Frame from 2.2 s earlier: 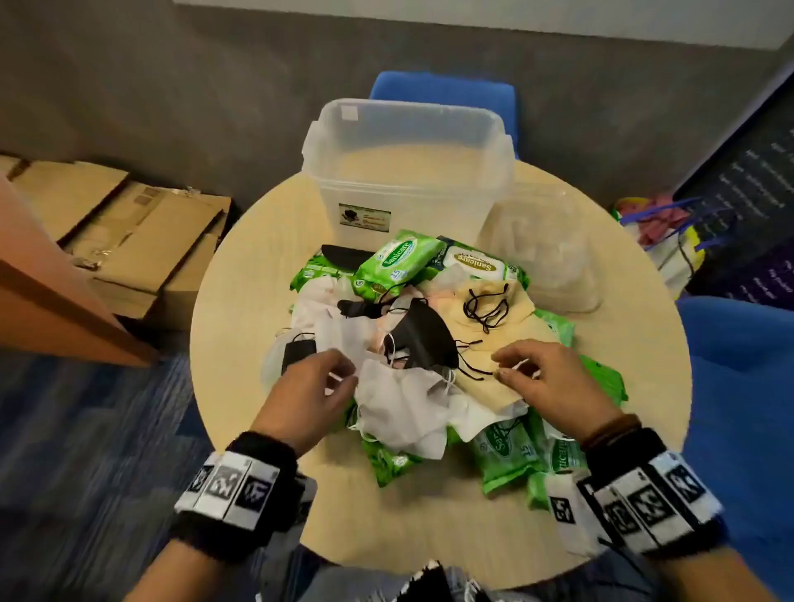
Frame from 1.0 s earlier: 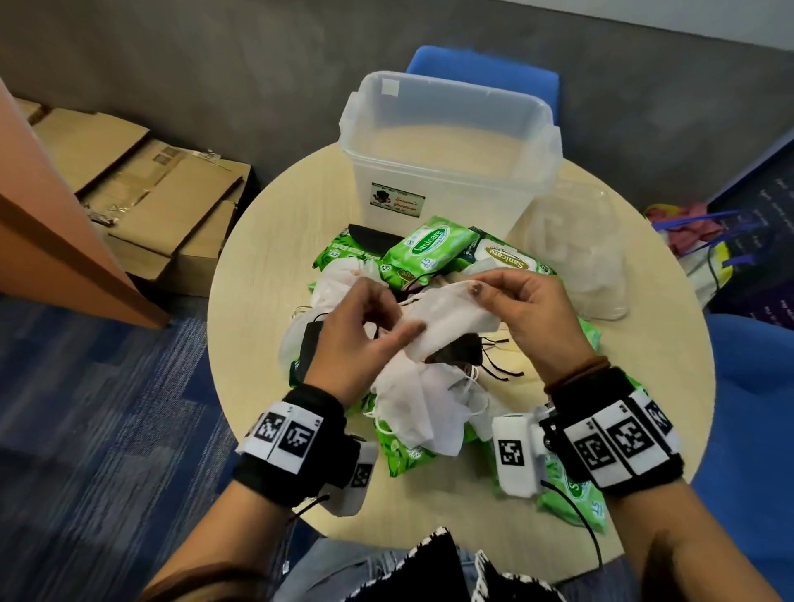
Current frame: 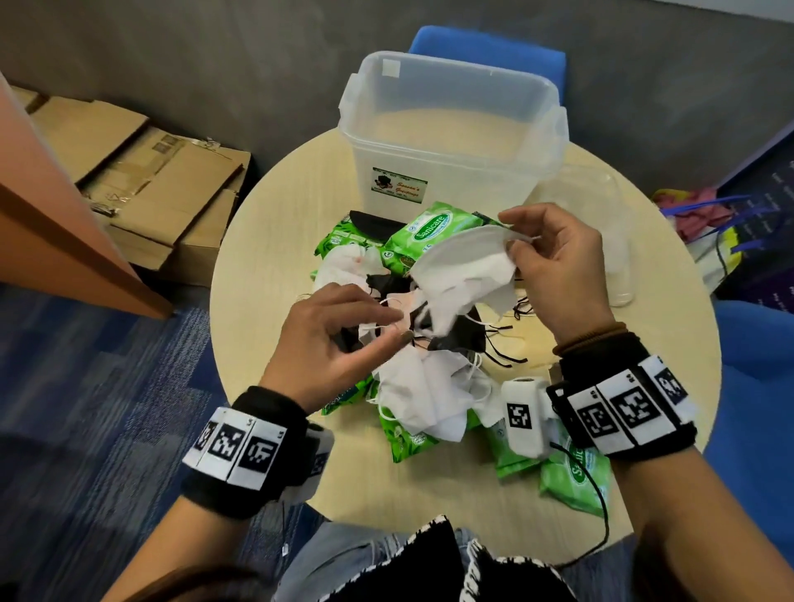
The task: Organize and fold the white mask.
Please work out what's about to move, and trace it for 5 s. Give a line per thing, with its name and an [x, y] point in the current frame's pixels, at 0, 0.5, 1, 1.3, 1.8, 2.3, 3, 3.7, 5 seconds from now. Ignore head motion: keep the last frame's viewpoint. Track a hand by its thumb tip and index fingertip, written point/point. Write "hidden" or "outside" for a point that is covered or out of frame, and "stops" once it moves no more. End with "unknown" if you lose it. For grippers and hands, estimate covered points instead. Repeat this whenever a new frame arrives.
white face mask stack: [464, 269] [328, 301] [331, 324] [359, 298] [391, 327] [396, 307] [330, 326] [372, 294] [347, 333]
white face mask: [428, 391] [428, 391] [427, 340] [443, 313] [431, 288] hidden hidden hidden hidden
white face mask: hidden hidden hidden hidden [444, 372] [444, 372] [452, 340] hidden hidden
left hand: [405, 321]/[401, 309] [327, 292]/[322, 304] [327, 315]/[326, 318] [349, 304]/[344, 253] [404, 288]/[408, 296] [407, 292]/[401, 277] [323, 324]/[331, 303] [372, 276]/[366, 268] [329, 316]/[345, 301]
right hand: [510, 245]/[499, 220] [380, 315]/[404, 305] [440, 315]/[441, 297] [465, 283]/[465, 273] [475, 211]/[455, 262] [419, 292]/[422, 275] [473, 332]/[470, 318] [396, 261]/[392, 224] [450, 282]/[495, 308]

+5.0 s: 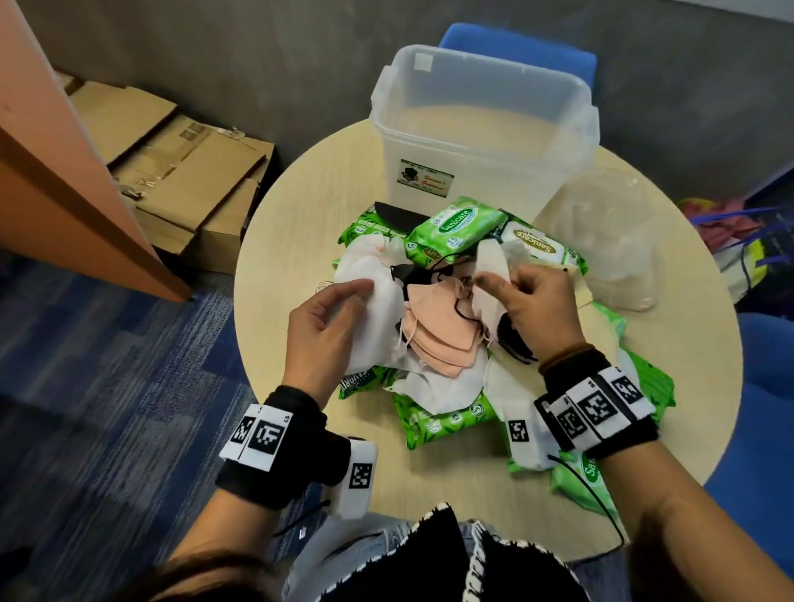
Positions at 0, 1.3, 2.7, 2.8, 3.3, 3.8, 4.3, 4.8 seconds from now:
white face mask stack: [372, 317] [328, 293] [434, 287] [444, 300] [419, 281] [405, 293] [415, 287] [351, 301]
white face mask: [491, 283] hidden hidden hidden [453, 302] [450, 341] hidden hidden
white face mask: [443, 389] [443, 389] [443, 389] [443, 389] [443, 389] [443, 389] [443, 389] [420, 385]
left hand: [356, 299]/[373, 286] [294, 275]/[290, 266] [428, 289]/[441, 279] [443, 295]/[447, 290] [439, 282]/[421, 257] [390, 260]/[420, 276] [413, 280]/[390, 251] [337, 296]/[345, 283]
right hand: [476, 273]/[520, 300] [345, 274]/[347, 233] [489, 265]/[500, 207] [449, 277]/[444, 238] [449, 263]/[453, 257] [458, 297]/[457, 298] [440, 256]/[452, 236] [438, 418]/[429, 380]

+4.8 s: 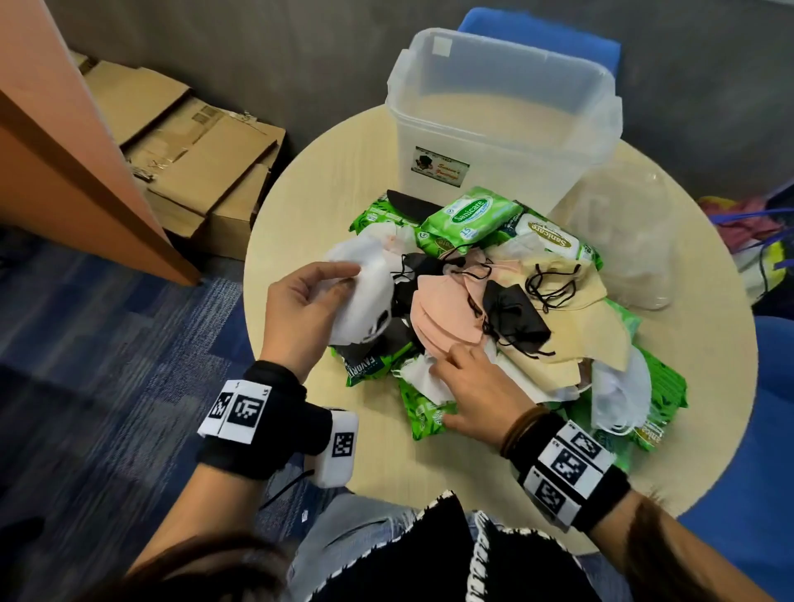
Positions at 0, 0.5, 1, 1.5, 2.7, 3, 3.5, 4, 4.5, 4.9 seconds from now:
white face mask stack: [362, 289] [387, 294] [446, 320] [461, 306] [452, 257] [454, 251] [438, 235] [424, 245] [457, 247] [442, 247]
white face mask: [428, 376] [470, 338] [496, 289] [487, 270] [593, 261] [587, 223] [503, 249] [528, 252] [534, 250] [464, 279]
white face mask: hidden [405, 398] [378, 458] stops
left hand: [348, 284]/[356, 271] [386, 280]/[394, 273] [453, 259]/[468, 281] [461, 288]/[449, 275] [424, 233]/[436, 249] [422, 229]/[435, 254] [432, 241]/[432, 236] [418, 263]/[430, 238] [451, 245]/[466, 233] [441, 239]/[445, 245]
right hand: [445, 409]/[436, 371] [501, 316]/[492, 271] [525, 273]/[530, 227] [478, 277]/[510, 201] [603, 237]/[617, 235] [584, 215]/[583, 185] [480, 241]/[481, 230] [548, 240]/[568, 233] [534, 240]/[556, 199] [475, 264]/[453, 222]

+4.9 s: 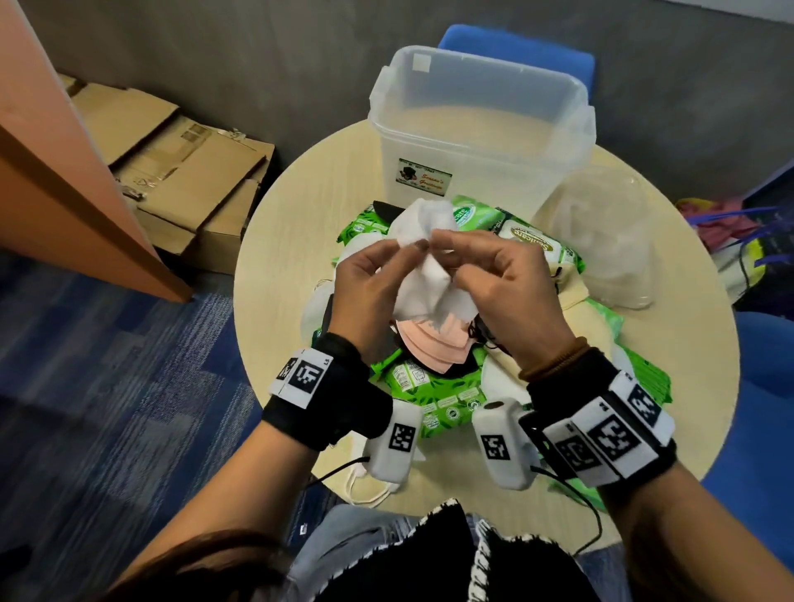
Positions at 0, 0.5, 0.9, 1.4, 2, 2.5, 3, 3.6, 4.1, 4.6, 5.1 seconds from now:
white face mask stack: [424, 254] [422, 271] [408, 269] [409, 281] [251, 301] [264, 320] [406, 287] [492, 280] [500, 299] [496, 337] [478, 335]
white face mask: [440, 283] [463, 271] [485, 258] hidden hidden hidden hidden hidden hidden hidden hidden
white face mask: [366, 459] [366, 459] [366, 459] [366, 459] [366, 459] [366, 380] [502, 291] hidden hidden hidden hidden
white face mask: [623, 380] [623, 380] [623, 380] [623, 380] [623, 380] [623, 380] [623, 380] [623, 380] [623, 380] [623, 380] [602, 386]
left hand: [423, 247]/[428, 252] [415, 252]/[428, 254] [405, 272]/[400, 245] [383, 241]/[394, 234] [224, 274]/[221, 275] [239, 303]/[236, 300] [389, 268]/[395, 266] [484, 283]/[507, 270] [500, 284]/[511, 268] [519, 309]/[522, 293] [486, 313]/[481, 304]
right hand: [456, 270]/[434, 229] [429, 259]/[436, 243] [476, 243]/[498, 174] [410, 256]/[411, 234] [375, 422]/[372, 399] [391, 375]/[384, 370] [537, 263]/[535, 248] [499, 307]/[480, 288] [543, 288]/[551, 255] [511, 294]/[501, 258] [625, 386]/[647, 380]

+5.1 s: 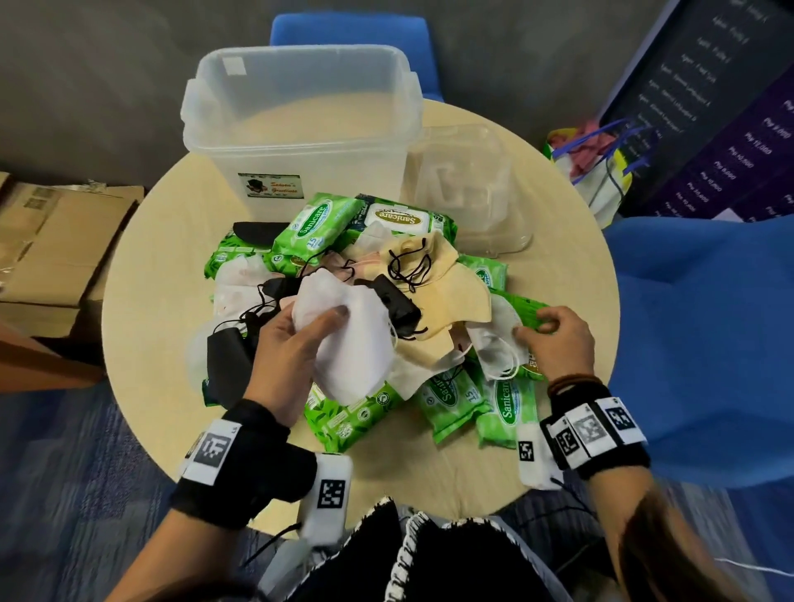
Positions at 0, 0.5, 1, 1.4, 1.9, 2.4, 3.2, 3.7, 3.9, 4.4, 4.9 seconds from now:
white face mask stack: [347, 335] [342, 340] [314, 314] [254, 297] [143, 341] [105, 363] [155, 281] [159, 298] [160, 294] [141, 270] [199, 312]
white face mask: [499, 335] [528, 285] [317, 314] hidden hidden hidden hidden hidden hidden hidden hidden
white face mask: [242, 283] [242, 283] [242, 283] [242, 283] [242, 283] [237, 279] [216, 300] [206, 298] [213, 291] [206, 302] hidden
left hand: [344, 312]/[345, 302] [319, 314]/[331, 299] [301, 292]/[314, 276] [222, 280]/[264, 287] [79, 325]/[115, 309] [84, 349]/[86, 331] [143, 244]/[202, 261] [162, 280]/[170, 296] [130, 267]/[186, 298] [160, 286]/[180, 273] [178, 291]/[196, 266]
right hand: [515, 328]/[534, 316] [554, 282]/[559, 270] [336, 273]/[333, 249] [251, 326]/[249, 314] [235, 235]/[238, 238] [241, 251]/[238, 245] [209, 239]/[148, 194] [206, 282]/[197, 245] [215, 268]/[205, 254] [221, 272]/[206, 249] [183, 259]/[175, 222]

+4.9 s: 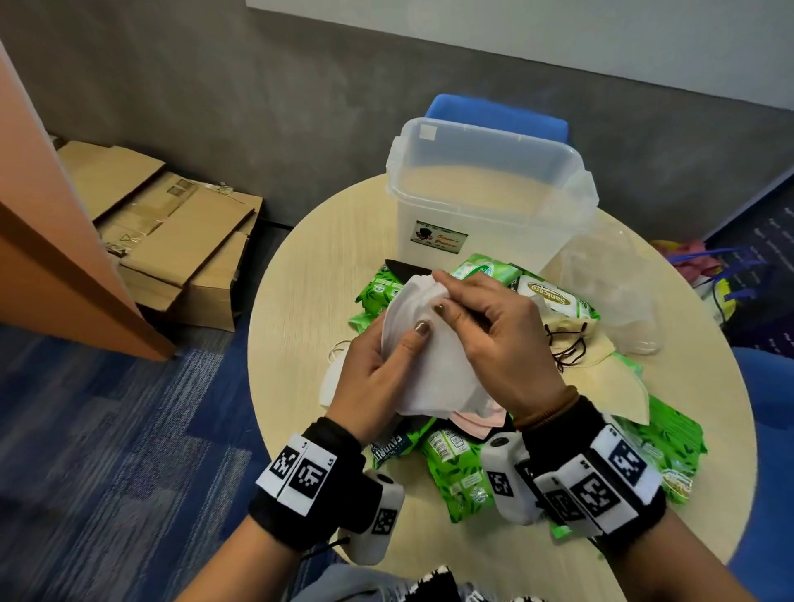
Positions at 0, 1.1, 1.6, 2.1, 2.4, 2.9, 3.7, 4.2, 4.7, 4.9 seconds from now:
white face mask stack: [432, 348] [393, 360] [362, 348] [410, 318] [427, 302] [422, 312] [406, 352] [399, 375] [346, 357] [339, 348]
white face mask: hidden hidden [534, 296] [526, 316] [476, 337] [474, 346] [433, 360] hidden hidden hidden
white face mask: hidden hidden hidden hidden hidden hidden [553, 310] [553, 310] [536, 297] [553, 307]
left hand: [425, 324]/[433, 304] [386, 349]/[381, 325] [357, 335]/[353, 314] [402, 301]/[406, 286] [450, 315]/[443, 287] [447, 329]/[434, 298] [380, 326]/[392, 309] [383, 367]/[385, 339] [325, 350]/[332, 324] [326, 340]/[327, 313]
right hand: [440, 298]/[435, 264] [454, 294]/[461, 270] [552, 284]/[560, 282] [548, 278]/[533, 245] [498, 305]/[490, 273] [496, 308]/[504, 299] [447, 313]/[457, 306] [401, 313]/[414, 316] [555, 284]/[559, 276] [581, 246]/[571, 230]

